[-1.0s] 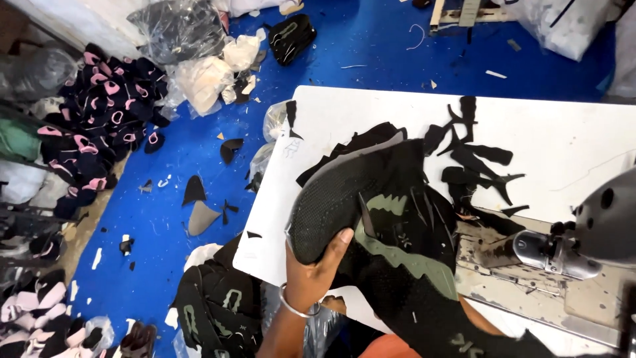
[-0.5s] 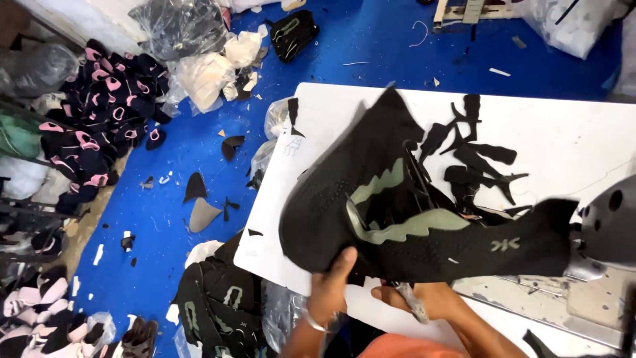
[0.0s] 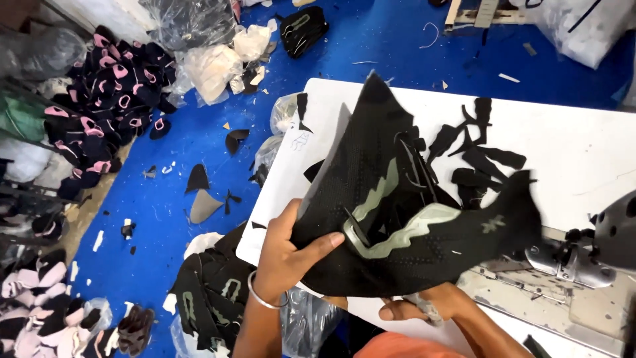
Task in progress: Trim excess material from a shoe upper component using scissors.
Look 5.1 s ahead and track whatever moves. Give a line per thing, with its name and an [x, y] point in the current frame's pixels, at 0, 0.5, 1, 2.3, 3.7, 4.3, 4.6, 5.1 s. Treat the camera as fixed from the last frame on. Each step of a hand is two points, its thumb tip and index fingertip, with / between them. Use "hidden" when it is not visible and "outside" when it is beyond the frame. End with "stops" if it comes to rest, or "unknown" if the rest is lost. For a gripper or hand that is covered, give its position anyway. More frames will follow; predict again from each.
black shoe upper with green trim: [388, 214] [376, 207] [373, 208] [333, 226] [342, 225] [347, 225] [346, 230] [349, 232]
scissors with wrapped handle: [422, 304] [402, 300] [407, 298] hidden hidden hidden hidden hidden
left hand: [341, 237]/[329, 212] [329, 238]/[318, 214] [335, 242]/[326, 221] [330, 244]/[330, 230] [341, 237]/[336, 225] [340, 234]/[337, 218] [342, 234]/[338, 219] [343, 243]/[339, 230]
right hand: [383, 312]/[390, 302] [372, 302]/[370, 275] [384, 299]/[372, 283] [385, 308]/[376, 278] [392, 298]/[388, 263] [405, 300]/[401, 270] [417, 315]/[412, 286] [421, 323]/[417, 296]

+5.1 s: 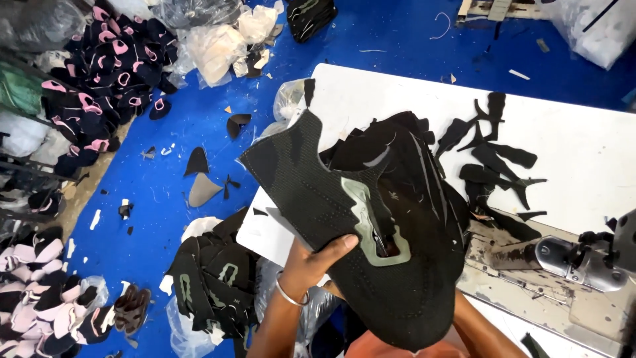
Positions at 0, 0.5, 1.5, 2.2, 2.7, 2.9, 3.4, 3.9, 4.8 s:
black shoe upper with green trim: [358, 229] [355, 228] [357, 244] [355, 235] [294, 224] [263, 179] [371, 236] [369, 237] [360, 249]
scissors with wrapped handle: hidden hidden hidden hidden [404, 302] [431, 298] [433, 295] [425, 293] [415, 273]
left hand: [351, 240]/[347, 225] [340, 234]/[338, 209] [352, 246]/[349, 230] [344, 243]/[341, 230] [282, 230]/[273, 208] [269, 206]/[256, 173] [368, 244]/[361, 197] [366, 246]/[362, 205] [355, 248]/[352, 217]
right hand: [422, 318]/[419, 291] [427, 320]/[424, 295] [443, 320]/[439, 301] [418, 275]/[416, 263] [404, 307]/[405, 287] [440, 326]/[448, 308] [428, 335]/[420, 318] [406, 326]/[426, 319] [406, 296]/[430, 291]

